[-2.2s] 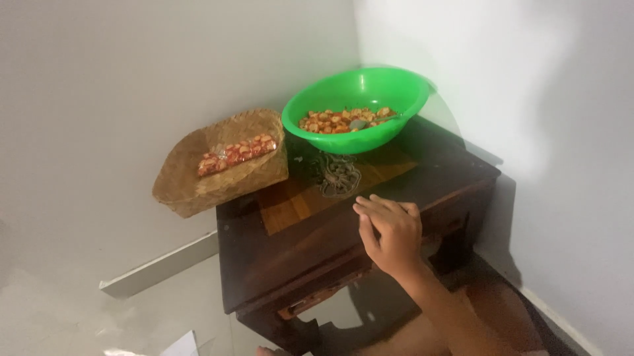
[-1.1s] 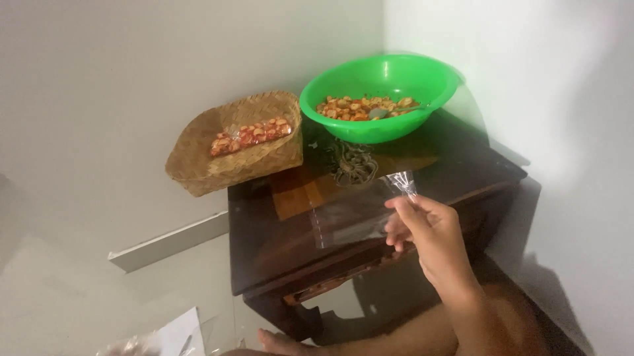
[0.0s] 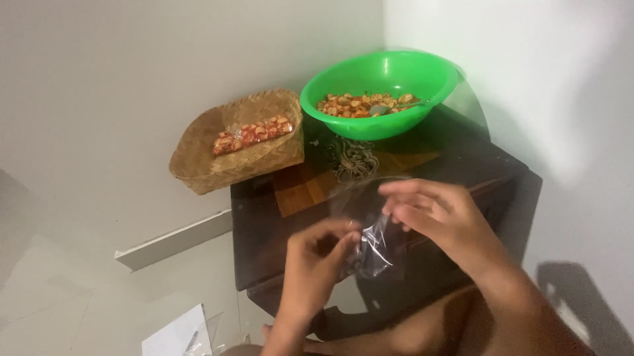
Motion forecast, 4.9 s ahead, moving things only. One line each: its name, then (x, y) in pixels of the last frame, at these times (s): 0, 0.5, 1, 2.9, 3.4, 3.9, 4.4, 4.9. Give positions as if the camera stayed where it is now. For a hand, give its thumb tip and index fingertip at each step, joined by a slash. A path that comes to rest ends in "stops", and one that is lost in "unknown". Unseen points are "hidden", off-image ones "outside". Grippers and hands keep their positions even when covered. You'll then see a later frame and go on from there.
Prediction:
clear plastic bag: (371, 227) (383, 154) (360, 103) (363, 134) (364, 147) (348, 101) (336, 94) (328, 89)
metal spoon: (392, 108) (392, 108) (392, 108) (392, 108) (392, 108) (392, 108) (392, 103) (378, 89)
left hand: (357, 233)/(360, 226) (358, 163)/(357, 167) (338, 104)/(335, 116) (327, 141)/(335, 148) (334, 147)/(343, 156) (311, 102)/(317, 120) (308, 101)/(310, 120) (304, 96)/(312, 110)
right hand: (392, 202)/(379, 193) (405, 149)/(404, 150) (398, 91)/(389, 98) unknown

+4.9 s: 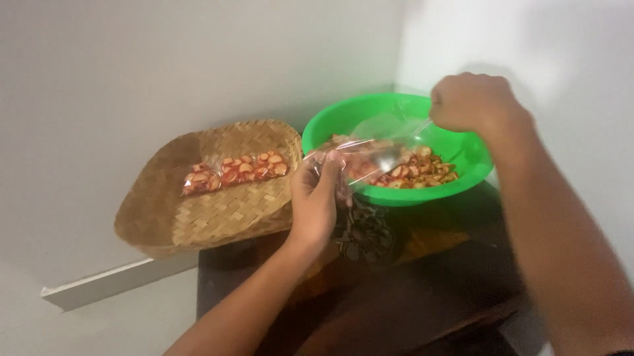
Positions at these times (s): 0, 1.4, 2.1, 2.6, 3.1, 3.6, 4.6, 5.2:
clear plastic bag: (369, 150) (378, 186) (366, 166) (361, 158) (353, 169) (348, 165) (332, 135) (317, 131)
metal spoon: (411, 138) (434, 150) (424, 145) (425, 141) (458, 96) (428, 127) (445, 66) (420, 152)
left hand: (333, 156)/(341, 174) (341, 183)/(351, 192) (310, 155)/(312, 171) (314, 162)/(316, 165) (303, 155)/(310, 188) (303, 158)/(307, 190) (322, 163)/(305, 148) (314, 158)/(298, 150)
right hand: (440, 110)/(440, 116) (455, 125)/(482, 133) (436, 122)/(445, 129) (459, 112)/(488, 109) (505, 79)/(531, 90) (464, 92)/(496, 103) (518, 2)/(528, 61) (419, 125)/(422, 123)

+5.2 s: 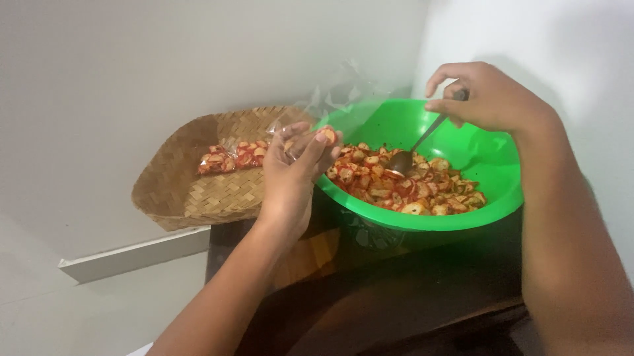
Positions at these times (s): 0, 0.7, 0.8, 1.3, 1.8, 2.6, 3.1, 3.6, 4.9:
clear plastic bag: (325, 109) (334, 115) (332, 115) (338, 120) (340, 120) (342, 117) stops
metal spoon: (426, 135) (422, 133) (417, 112) (427, 138) (404, 104) (397, 138) (410, 95) (410, 127) (411, 139)
left hand: (320, 133)/(306, 128) (323, 137)/(310, 131) (322, 137)/(311, 129) (326, 138)/(314, 132) (327, 138)/(315, 131) (326, 139)/(314, 133) (323, 144)/(313, 138) stops
right hand: (426, 108)/(429, 107) (439, 103)/(431, 113) (443, 77)/(436, 91) (422, 107)/(427, 130) (415, 96)/(409, 109) (409, 96)/(404, 121) (421, 81)/(410, 100) (421, 96)/(413, 124) (414, 109)/(413, 140)

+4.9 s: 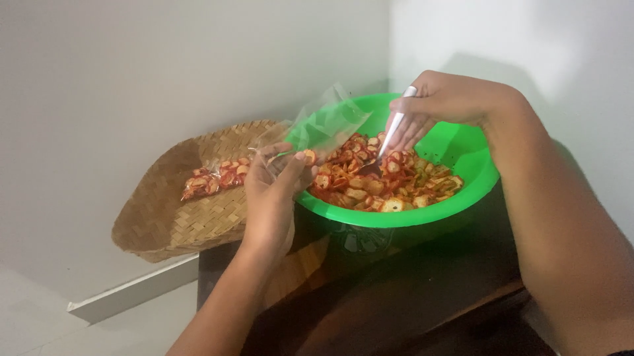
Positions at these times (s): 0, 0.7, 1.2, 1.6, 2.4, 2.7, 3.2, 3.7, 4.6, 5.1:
clear plastic bag: (317, 129) (316, 128) (319, 124) (316, 127) (317, 125) (317, 125) (282, 108) (289, 116) (300, 118) (301, 121)
metal spoon: (388, 138) (396, 110) (417, 67) (410, 68) (367, 93) (358, 102) (407, 16) (381, 114) (379, 128) (384, 121)
left hand: (300, 156)/(288, 147) (298, 154)/(287, 149) (298, 150)/(297, 154) (300, 149)/(299, 154) (312, 154)/(300, 141) (316, 160)/(304, 142) (285, 147)/(282, 130) (292, 147)/(290, 141) stops
right hand: (386, 107)/(391, 139) (421, 65)/(412, 86) (459, 28)/(448, 38) (449, 27)/(438, 44) (406, 48)/(388, 77) (416, 60)/(386, 76) outside (396, 77)/(389, 99) (392, 88)/(390, 109) (396, 82)/(390, 105)

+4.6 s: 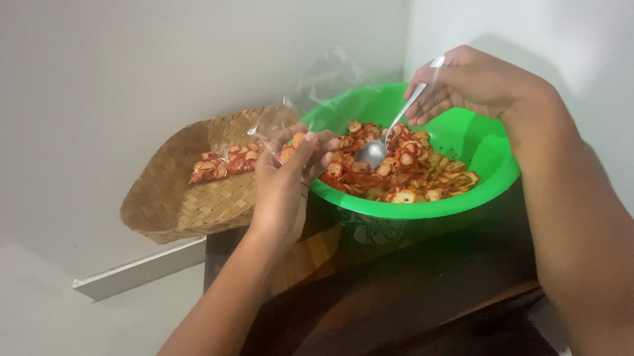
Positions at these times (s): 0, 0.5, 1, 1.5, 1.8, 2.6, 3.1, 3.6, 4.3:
metal spoon: (396, 119) (402, 112) (390, 127) (395, 102) (398, 110) (391, 131) (394, 121) (384, 122) (381, 132)
right hand: (414, 77)/(409, 100) (418, 71)/(409, 96) (413, 80)/(402, 106) (414, 68)/(404, 90) (408, 81)/(403, 105) (405, 100)/(397, 125) (414, 86)/(406, 109) (409, 89)/(394, 114) (408, 99)/(394, 120)

